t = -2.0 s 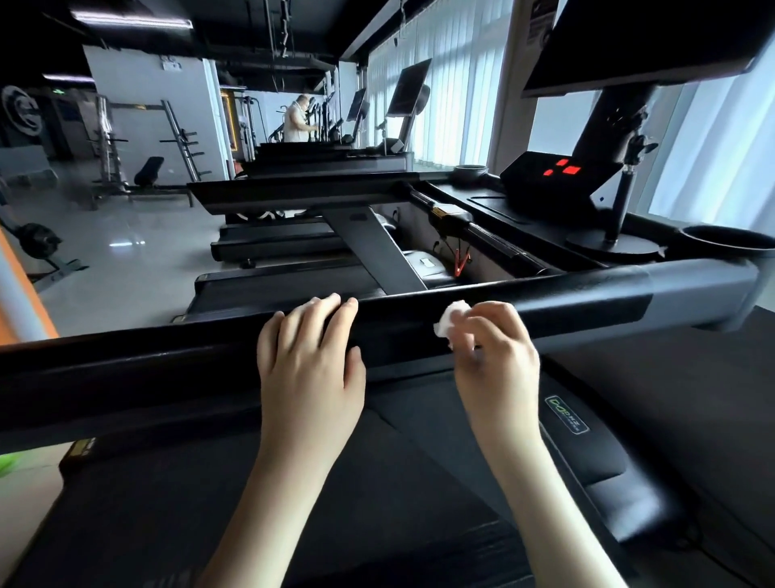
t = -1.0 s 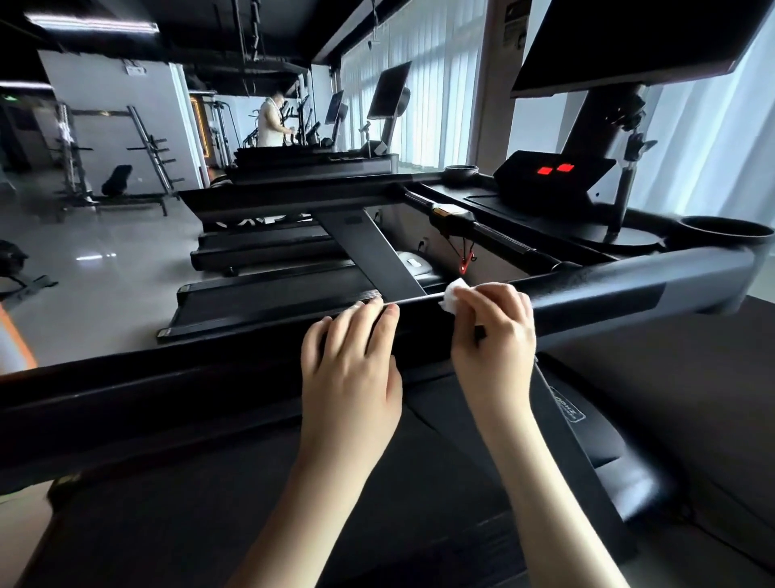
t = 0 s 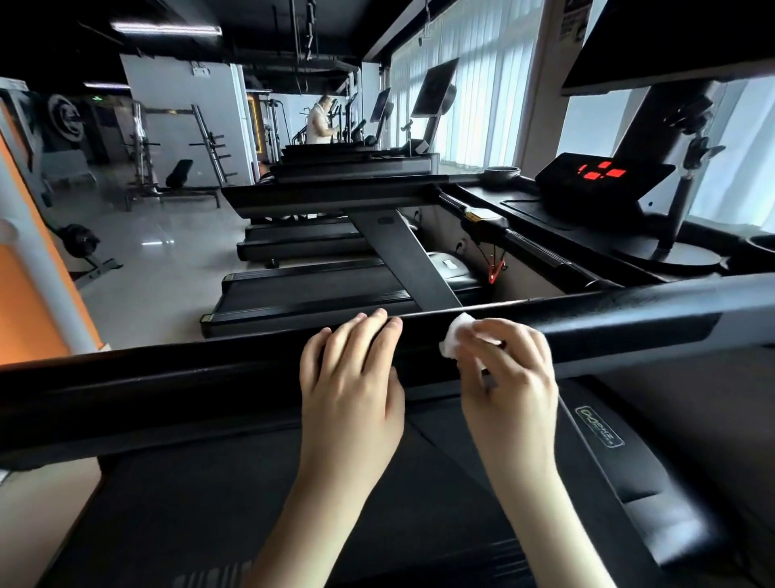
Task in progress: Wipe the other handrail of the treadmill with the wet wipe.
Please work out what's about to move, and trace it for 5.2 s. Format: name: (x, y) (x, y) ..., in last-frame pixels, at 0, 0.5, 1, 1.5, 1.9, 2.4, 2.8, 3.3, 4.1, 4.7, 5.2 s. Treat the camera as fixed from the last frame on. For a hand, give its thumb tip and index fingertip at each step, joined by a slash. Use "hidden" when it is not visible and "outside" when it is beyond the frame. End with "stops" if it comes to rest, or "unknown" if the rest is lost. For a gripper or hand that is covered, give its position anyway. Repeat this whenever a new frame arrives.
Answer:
crumpled white wet wipe: (457, 336) (454, 383) (449, 327) (392, 314) (397, 336) (430, 379) (400, 357) (353, 315) (389, 336) (410, 381) (355, 361)
left hand: (383, 367)/(391, 321) (376, 365)/(390, 319) (358, 369)/(338, 327) (346, 370)/(329, 327) (337, 372)/(327, 325) (334, 373)/(328, 325) (333, 376)/(329, 326) (296, 370)/(286, 329) (294, 371)/(282, 329) (289, 378)/(285, 331) (264, 391)/(282, 335)
right hand: (480, 352)/(464, 347) (464, 394)/(457, 396) (467, 340)/(454, 329) (402, 306)/(393, 323) (419, 334)/(402, 339) (448, 384)/(429, 393) (430, 366)/(413, 362) (364, 297)/(360, 317) (411, 347)/(391, 354) (426, 394)/(407, 403) (380, 379)/(358, 374)

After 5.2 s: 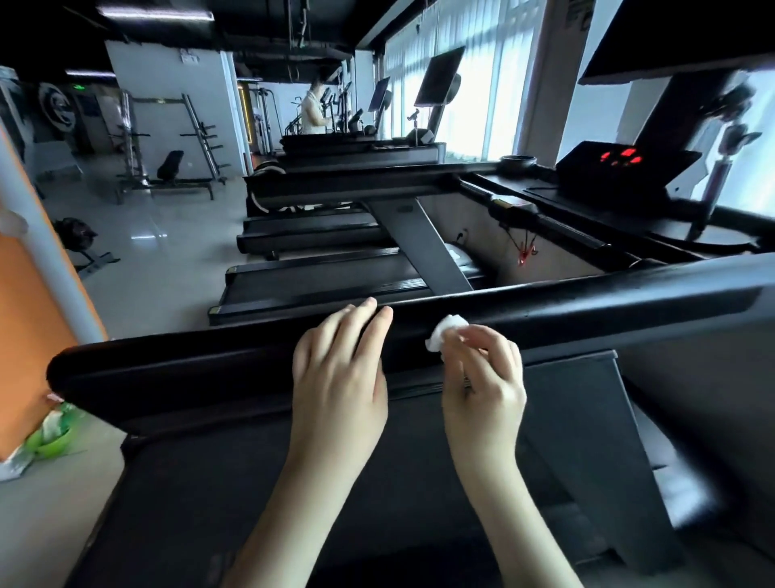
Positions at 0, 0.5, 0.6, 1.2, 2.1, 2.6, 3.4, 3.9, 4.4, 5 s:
crumpled white wet wipe: (444, 332) (410, 294) (401, 296) (430, 321) (439, 316) (363, 306) (420, 329) (401, 374) (377, 317) (346, 304)
left hand: (364, 361)/(380, 308) (349, 361)/(346, 316) (349, 361)/(344, 316) (347, 359)/(347, 314) (340, 365)/(346, 315) (308, 364)/(303, 320) (308, 358)/(300, 316) (307, 356)/(299, 316) (305, 359)/(299, 316) (267, 371)/(267, 325)
right hand: (468, 348)/(450, 343) (426, 279)/(423, 307) (408, 283)/(403, 305) (437, 330)/(419, 327) (450, 335)/(437, 317) (373, 303)/(358, 309) (427, 342)/(414, 336) (413, 385)/(402, 389) (398, 333)/(377, 311) (359, 294)/(353, 310)

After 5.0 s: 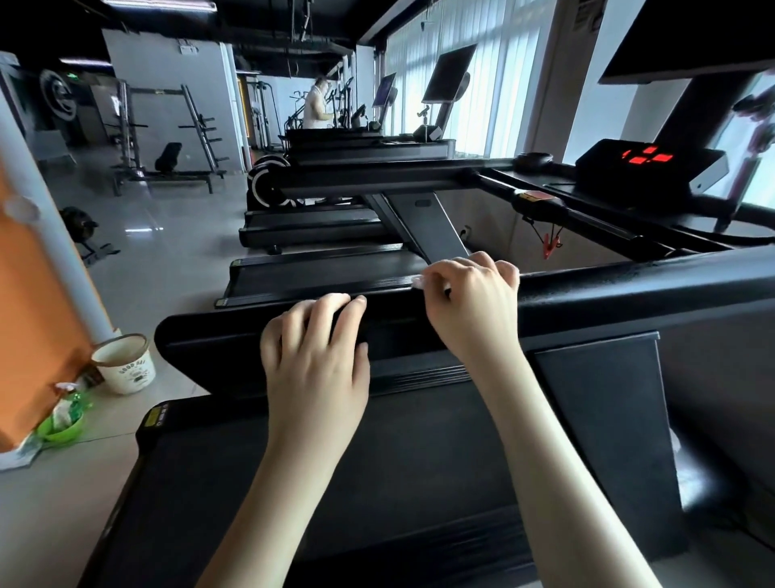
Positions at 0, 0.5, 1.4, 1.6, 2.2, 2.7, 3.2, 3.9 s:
crumpled white wet wipe: (420, 282) (427, 319) (410, 317) (401, 289) (400, 297) (416, 342) (423, 345) (363, 289)
left hand: (353, 343)/(351, 300) (351, 343)/(350, 300) (340, 353)/(350, 302) (339, 353)/(350, 303) (328, 350)/(319, 305) (330, 347)/(320, 303) (320, 350)/(321, 301) (295, 357)/(290, 310)
right hand: (434, 273)/(425, 289) (445, 334)/(431, 331) (431, 333)/(418, 320) (418, 287)/(402, 290) (405, 294)/(399, 292) (425, 354)/(413, 353) (425, 356)/(422, 354) (370, 280)/(355, 286)

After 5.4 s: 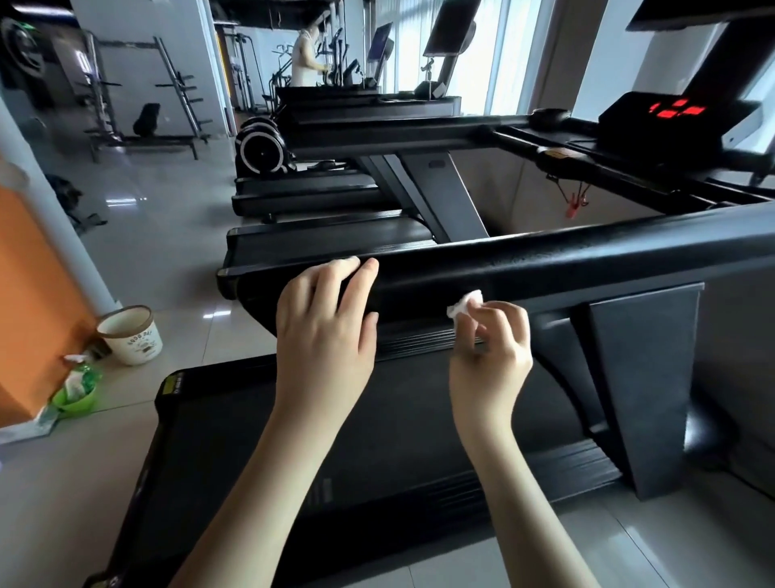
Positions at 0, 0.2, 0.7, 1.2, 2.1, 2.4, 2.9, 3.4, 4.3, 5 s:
crumpled white wet wipe: (464, 307) (437, 312) (433, 248) (379, 251) (426, 296) (428, 314) (381, 250) (355, 263) (396, 321) (319, 257)
left hand: (360, 308)/(360, 259) (361, 308)/(363, 260) (328, 313)/(360, 263) (333, 308)/(339, 267) (321, 310)/(338, 264) (322, 307)/(338, 265) (312, 316)/(333, 274) (311, 308)/(309, 271) (300, 310)/(308, 271) (290, 311)/(280, 274)
right hand: (471, 318)/(464, 314) (445, 320)/(439, 318) (443, 247)/(432, 249) (377, 234)/(376, 247) (431, 310)/(420, 304) (435, 324)/(423, 322) (394, 246)/(382, 248) (356, 251)/(349, 259) (401, 331)/(391, 328) (323, 245)/(320, 258)

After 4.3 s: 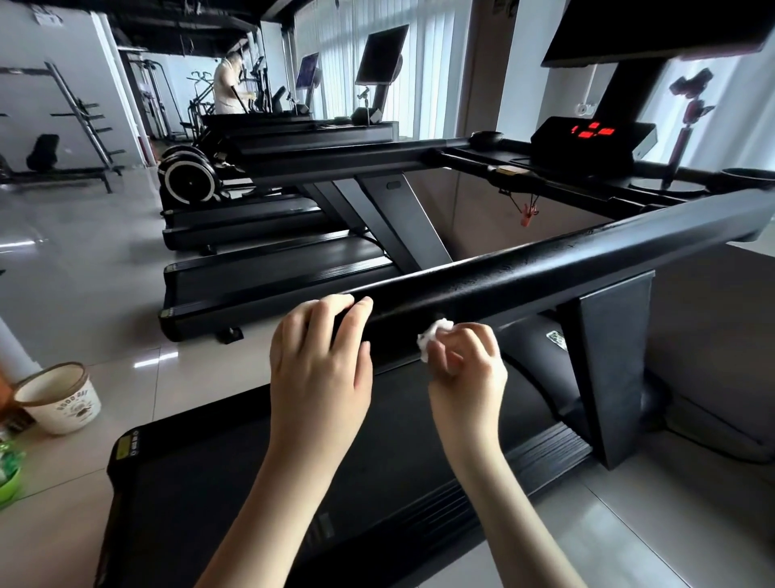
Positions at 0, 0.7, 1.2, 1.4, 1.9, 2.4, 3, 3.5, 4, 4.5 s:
crumpled white wet wipe: (434, 336) (359, 285) (409, 281) (395, 299) (430, 334) (391, 309) (344, 297) (397, 319) (356, 360) (301, 311)
left hand: (353, 338)/(356, 299) (347, 339)/(329, 305) (328, 332)/(330, 304) (329, 334)/(331, 303) (325, 337)/(330, 301) (323, 339)/(320, 303) (322, 340)/(307, 302) (302, 336)/(307, 304) (296, 336)/(309, 300) (282, 341)/(292, 299)
right hand: (438, 344)/(432, 343) (363, 273)/(359, 285) (412, 274)/(405, 278) (403, 301)/(395, 295) (436, 342)/(426, 343) (402, 322)/(389, 300) (344, 286)/(337, 297) (408, 332)/(396, 326) (358, 365)/(355, 367) (314, 304)/(301, 308)

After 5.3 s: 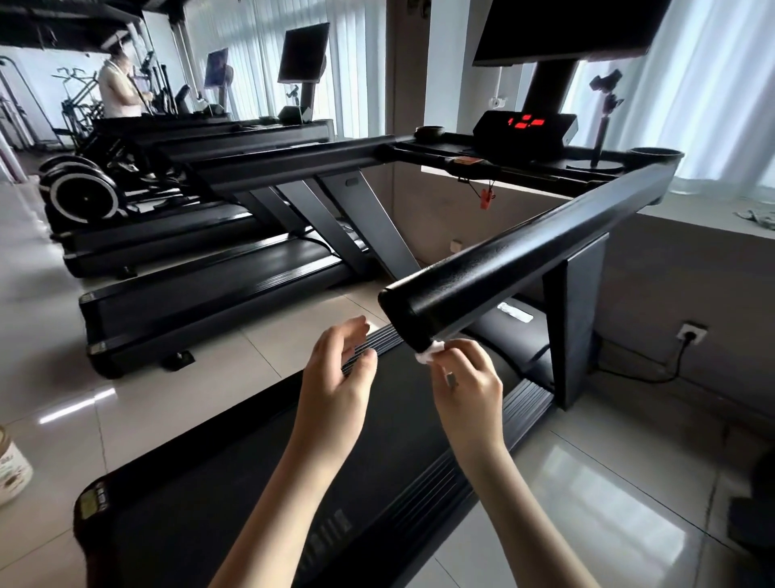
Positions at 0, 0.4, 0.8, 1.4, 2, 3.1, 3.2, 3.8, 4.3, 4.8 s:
crumpled white wet wipe: (430, 353) (396, 412) (283, 432) (23, 471) outside (40, 226) (40, 214) (140, 193) (175, 167) (194, 161)
left hand: (372, 350)/(375, 318) (313, 403)/(320, 378) (118, 469)/(127, 443) outside outside (2, 215)/(10, 214) (20, 207)/(26, 206) (140, 188)/(135, 184) (208, 177)/(205, 174) (225, 168)/(229, 167)
right hand: (439, 356)/(428, 357) (393, 415)/(391, 417) (281, 432)/(287, 422) (23, 461)/(23, 469) outside (38, 223)/(45, 223) (42, 213)/(40, 211) (141, 192)/(140, 190) (177, 168)/(171, 164) (189, 162)/(191, 162)

